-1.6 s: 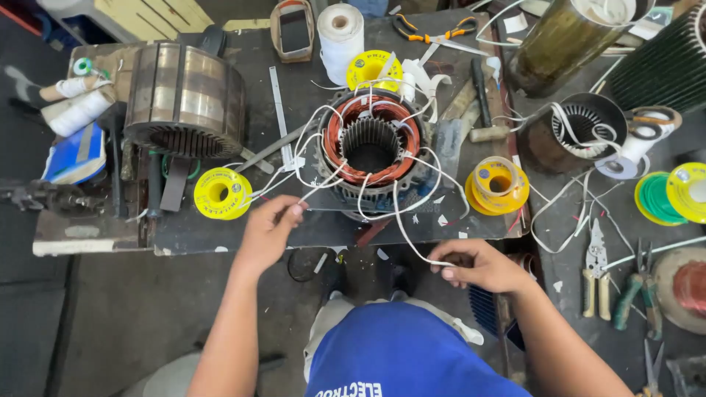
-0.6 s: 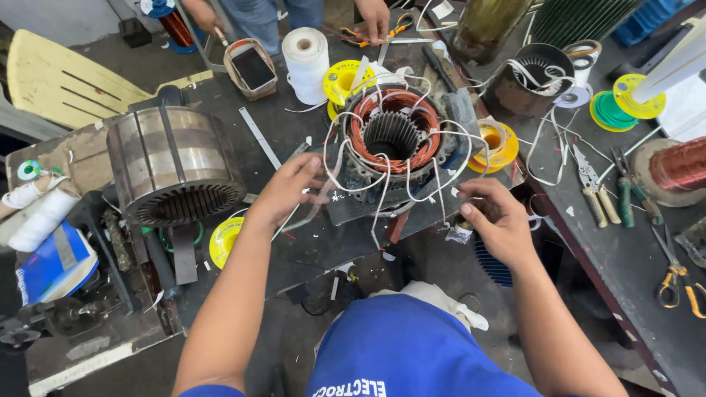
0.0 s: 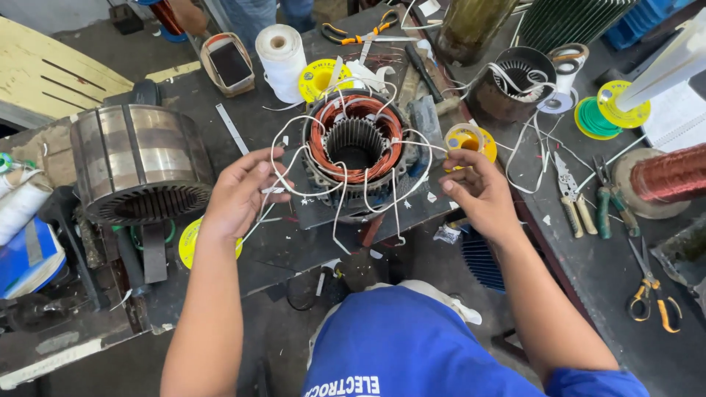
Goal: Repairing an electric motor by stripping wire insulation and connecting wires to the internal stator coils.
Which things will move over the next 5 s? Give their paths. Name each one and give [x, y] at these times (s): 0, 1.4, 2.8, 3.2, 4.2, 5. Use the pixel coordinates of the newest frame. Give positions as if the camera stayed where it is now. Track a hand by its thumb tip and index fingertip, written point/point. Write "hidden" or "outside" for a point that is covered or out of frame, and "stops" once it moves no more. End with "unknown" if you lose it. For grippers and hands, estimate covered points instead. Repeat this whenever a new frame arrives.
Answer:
dark metal base plate: [318, 214] [318, 214] [325, 207] [321, 210] [317, 213] [383, 226]
left hand: [267, 164]/[279, 152] [301, 200]/[296, 177] [311, 218]/[302, 176] [304, 217]/[296, 182] [322, 246]/[306, 210] [309, 242]/[275, 202]
right hand: [445, 184]/[451, 154] [443, 160]/[450, 133] [405, 91]/[393, 74] [386, 71]/[386, 66] [387, 73]/[387, 66] [432, 182]/[434, 177]

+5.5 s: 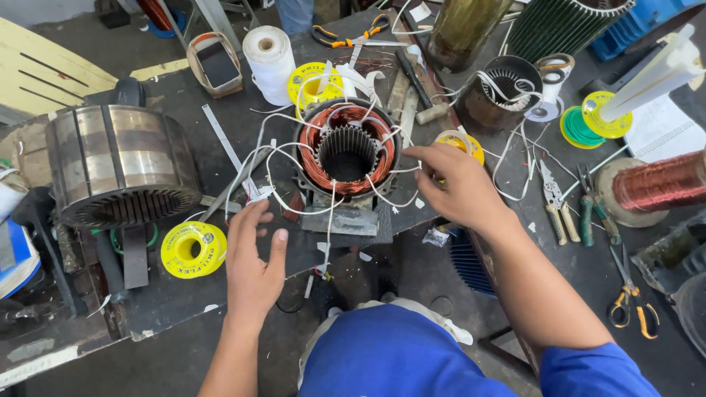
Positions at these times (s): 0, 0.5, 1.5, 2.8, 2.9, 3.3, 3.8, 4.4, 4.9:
long white sleeved lead wire: [330, 226] [330, 226] [330, 226] [330, 226] [330, 226] [330, 226] [335, 210] [325, 196] [318, 175]
left hand: [282, 230]/[267, 203] [326, 239]/[294, 210] [305, 98]/[339, 94] [276, 157]/[305, 160] [275, 160]/[308, 158] [283, 161]/[311, 159] [335, 246]/[323, 247] [300, 190]/[293, 177] [259, 185]/[284, 159]
right hand: [417, 173]/[404, 153] [415, 165]/[400, 153] [416, 162]/[398, 156] [418, 160]/[399, 156] [419, 159]/[398, 154] [420, 157]/[398, 151] [425, 149]/[395, 144] [427, 145]/[399, 140] [420, 129]/[393, 133]

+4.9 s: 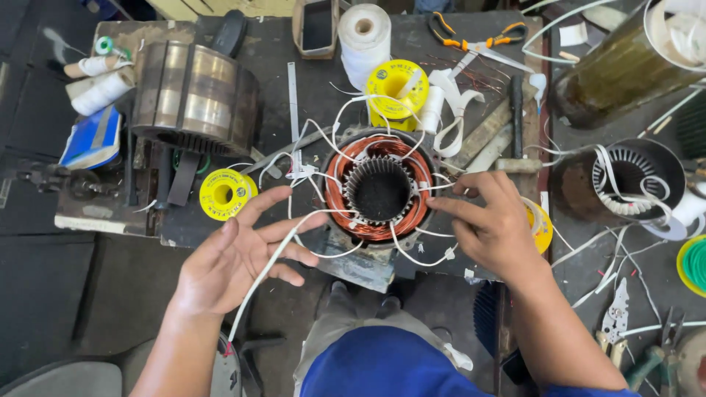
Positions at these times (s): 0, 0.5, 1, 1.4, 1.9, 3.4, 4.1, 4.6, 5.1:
long white sleeved lead wire: [265, 270] [299, 296] [310, 263] [292, 234] [295, 235] hidden hidden [271, 244] [278, 248]
orange and black scissors: outside outside outside outside outside outside outside outside [545, 386]
left hand: [235, 226]/[291, 191] [259, 339]/[295, 298] [261, 354]/[284, 339] [248, 330]/[259, 316] [314, 333]/[323, 318] unknown
right hand: [467, 207]/[430, 201] [466, 212]/[426, 197] [496, 319]/[493, 301] outside/[418, 380] [498, 385]/[495, 366] outside outside outside [526, 385]/[527, 376]

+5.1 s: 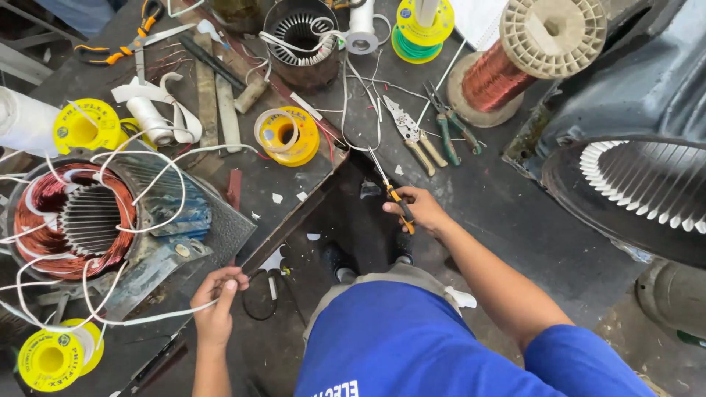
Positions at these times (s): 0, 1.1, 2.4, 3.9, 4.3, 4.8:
long white sleeved lead wire: [138, 320] [222, 216] [220, 243] [145, 358] outside [122, 367]
orange and black scissors: [393, 193] [442, 190] [424, 194] [455, 194] [455, 194] hidden
short thin copper wire: hidden hidden [367, 188] [238, 314] outside outside
left hand: [234, 280]/[239, 270] [292, 169]/[299, 154] [307, 208]/[326, 198] outside outside outside
right hand: [383, 205]/[388, 200] [452, 216]/[439, 193] [428, 211]/[421, 208] [256, 316]/[251, 315] outside outside

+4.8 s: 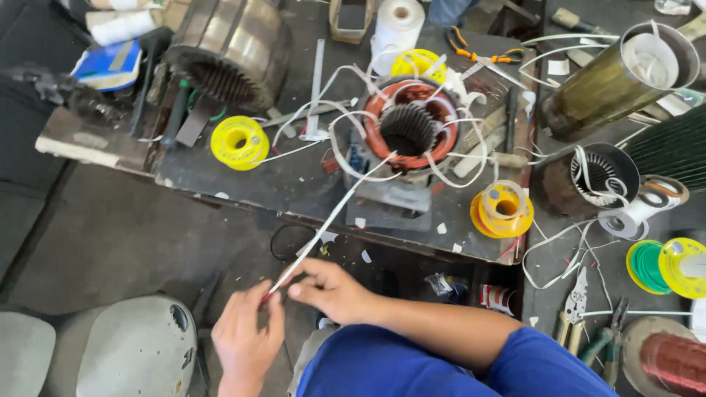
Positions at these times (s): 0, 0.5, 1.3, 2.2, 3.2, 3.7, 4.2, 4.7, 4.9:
long white sleeved lead wire: [329, 221] [313, 222] [319, 213] [277, 260] [290, 246] [293, 245] [295, 251] [301, 246] [305, 245]
short thin copper wire: [285, 287] [303, 278] [283, 279] [257, 298] [256, 297] [255, 293] [257, 293] [260, 295] [265, 291]
left hand: [272, 291]/[267, 281] [292, 284]/[275, 283] [274, 277]/[267, 267] [245, 303]/[239, 295] [242, 303]/[242, 294] [246, 306]/[247, 298] [245, 302]/[252, 300] [251, 303]/[257, 303] [256, 306]/[262, 308]
right hand: [290, 289]/[281, 283] [315, 280]/[300, 277] [293, 281]/[280, 275] [273, 292]/[264, 281] [260, 285]/[258, 284] [260, 289]/[262, 287] [274, 291]/[268, 287] [259, 283]/[255, 279] [262, 277]/[259, 274]

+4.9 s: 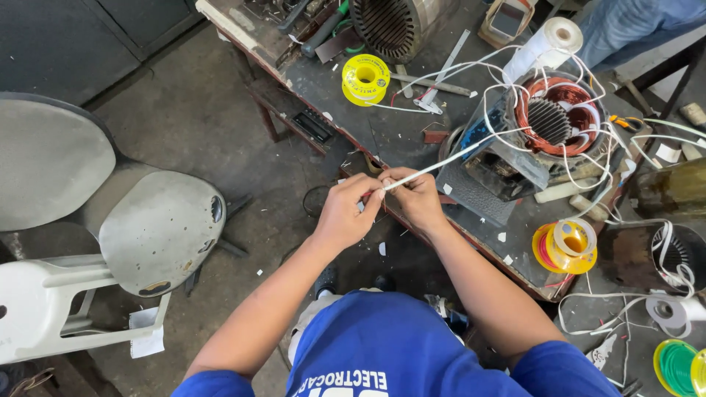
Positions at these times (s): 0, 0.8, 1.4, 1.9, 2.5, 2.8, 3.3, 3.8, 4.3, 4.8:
long white sleeved lead wire: [441, 163] [433, 165] [441, 163] [442, 165] [439, 169] [446, 169] [450, 170] [465, 159] [471, 157] [471, 156]
right hand: [379, 178]/[377, 175] [409, 174]/[400, 167] [391, 194]/[389, 193] [397, 201]/[390, 191] [393, 201]/[388, 195] [383, 191]/[377, 190] [383, 182]/[380, 166] [391, 173]/[377, 167] [381, 177]/[383, 179] [380, 175]/[381, 177]

